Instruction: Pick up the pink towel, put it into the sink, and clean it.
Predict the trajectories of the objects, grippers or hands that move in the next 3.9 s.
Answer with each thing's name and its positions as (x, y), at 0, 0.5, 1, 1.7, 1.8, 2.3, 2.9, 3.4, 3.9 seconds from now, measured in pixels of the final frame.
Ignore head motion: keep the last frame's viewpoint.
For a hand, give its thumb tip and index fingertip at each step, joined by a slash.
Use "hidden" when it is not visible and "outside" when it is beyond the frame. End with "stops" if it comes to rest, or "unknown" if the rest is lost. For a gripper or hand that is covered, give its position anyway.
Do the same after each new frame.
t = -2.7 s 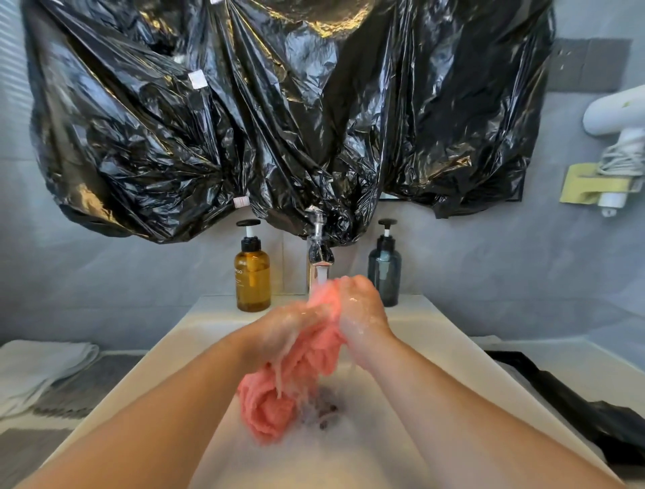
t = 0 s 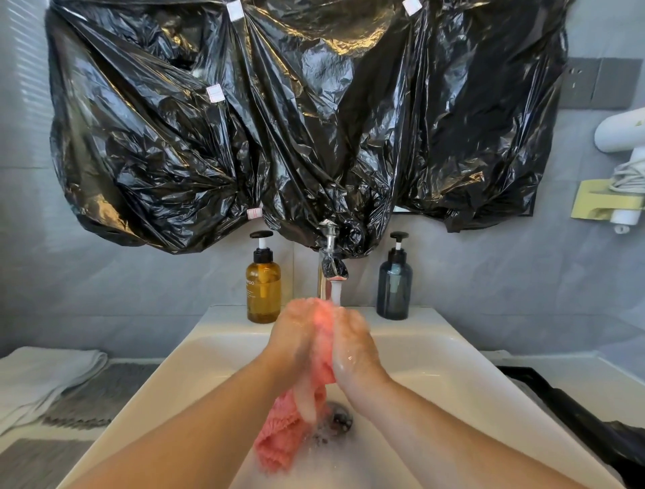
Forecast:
pink towel: (307, 388) (320, 377) (309, 391) (296, 371) (298, 375) (308, 393) (321, 381) (310, 384) (315, 381)
right hand: (326, 301)/(315, 314) (362, 302)/(353, 303) (338, 313)/(330, 311) (352, 327)/(345, 327) (339, 326)/(327, 342) (323, 299)/(309, 316) (371, 295)/(363, 282) (327, 301)/(321, 336) (339, 305)/(320, 317)

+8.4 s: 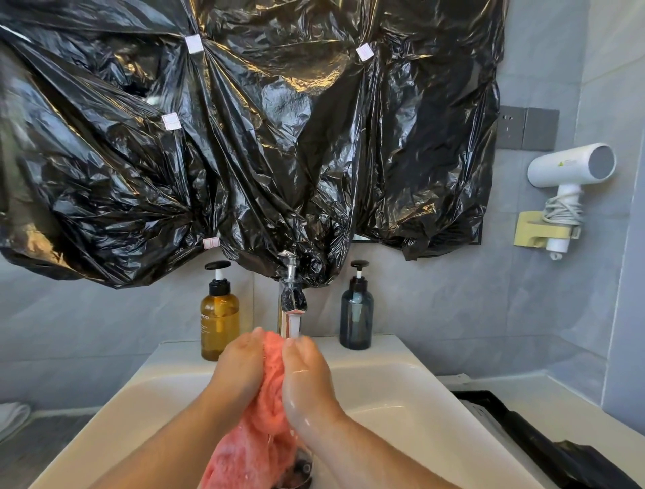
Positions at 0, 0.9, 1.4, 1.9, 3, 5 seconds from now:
pink towel: (262, 418) (280, 414) (289, 413) (278, 408) (286, 431) (290, 409)
left hand: (264, 325)/(280, 344) (254, 327)/(272, 345) (320, 330)/(340, 341) (267, 337)/(271, 343) (278, 344)/(296, 362) (286, 331)/(307, 352)
right hand: (291, 339)/(277, 351) (298, 338)/(280, 359) (329, 306)/(317, 321) (306, 359)/(307, 363) (274, 337)/(264, 363) (329, 328)/(318, 338)

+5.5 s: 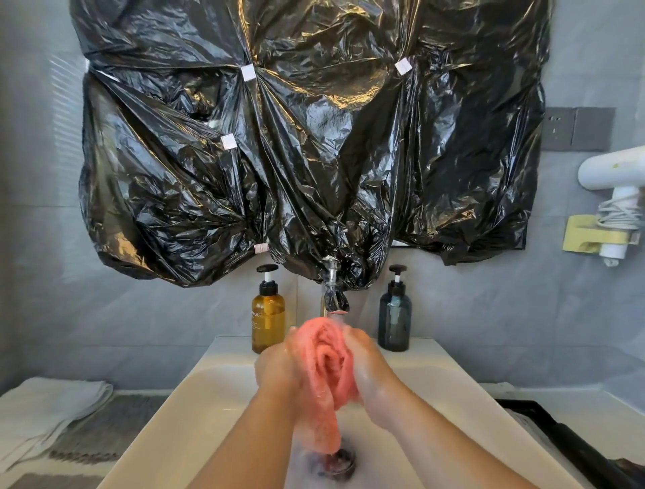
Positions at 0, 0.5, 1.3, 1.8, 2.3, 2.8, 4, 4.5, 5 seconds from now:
pink towel: (324, 375) (341, 398) (331, 388) (334, 365) (337, 381) (337, 368) (319, 352) (334, 362) (334, 381)
left hand: (304, 327)/(314, 343) (342, 346)/(343, 358) (334, 346)/(338, 352) (323, 329)/(332, 332) (325, 342)/(333, 335) (322, 327)/(341, 342) (307, 321)/(323, 332) (323, 324)/(307, 333) (346, 347)/(353, 365)
right hand: (337, 327)/(316, 343) (344, 327)/(342, 339) (336, 334)/(330, 336) (349, 352)/(333, 334) (337, 342)/(331, 355) (361, 338)/(349, 336) (320, 336)/(326, 335) (338, 333)/(323, 341) (353, 340)/(342, 358)

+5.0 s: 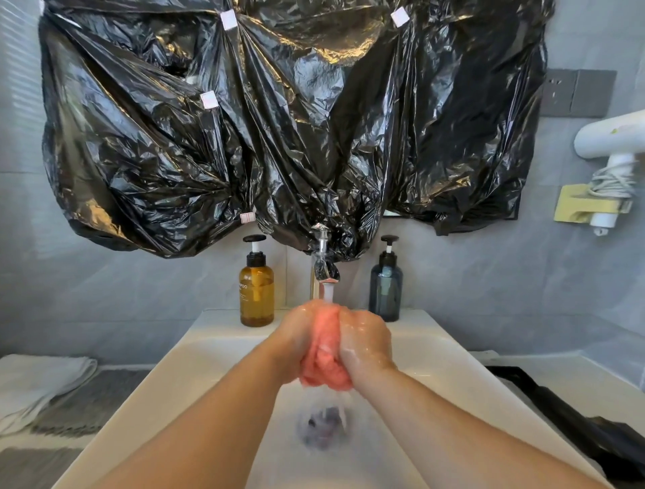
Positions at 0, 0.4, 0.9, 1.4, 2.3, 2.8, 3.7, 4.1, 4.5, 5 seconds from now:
pink towel: (324, 349) (325, 330) (323, 356) (302, 337) (352, 361) (318, 337) (306, 367) (329, 348) (321, 341) (334, 351)
left hand: (336, 315)/(344, 333) (317, 291)/(322, 295) (324, 306)/(335, 322) (264, 283)/(282, 291) (334, 354)/(340, 340) (310, 315)/(327, 311) (315, 309)/(326, 310) (327, 300)/(340, 315) (295, 290)/(304, 303) (336, 305)/(345, 314)
right hand: (344, 309)/(333, 327) (333, 311)/(322, 321) (341, 305)/(328, 324) (320, 349)/(297, 339) (358, 301)/(348, 280) (348, 287)/(337, 304) (324, 301)/(311, 312) (356, 296)/(343, 300) (320, 300)/(306, 314) (339, 308)/(333, 316)

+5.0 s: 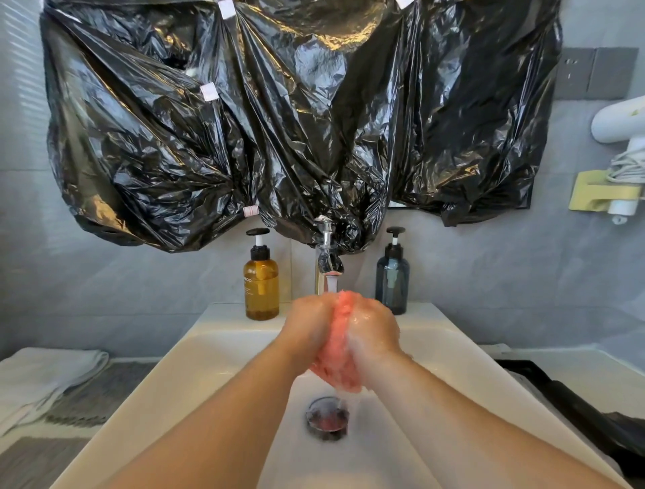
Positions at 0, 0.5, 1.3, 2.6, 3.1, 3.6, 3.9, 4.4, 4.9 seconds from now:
pink towel: (338, 345) (323, 330) (340, 313) (320, 339) (334, 326) (340, 342) (335, 353) (325, 382) (309, 366)
left hand: (340, 298)/(349, 308) (322, 292)/(324, 303) (330, 277)/(344, 303) (306, 292)/(316, 304) (320, 306)/(327, 316) (339, 351)/(337, 345) (337, 329)/(335, 339) (299, 323)/(297, 325) (311, 281)/(321, 291)
right hand: (343, 301)/(337, 309) (341, 308)/(338, 314) (364, 304)/(346, 301) (330, 294)/(321, 312) (372, 288)/(351, 300) (375, 275)/(358, 284) (398, 251)/(362, 288) (357, 308)/(346, 303) (335, 332)/(335, 308)

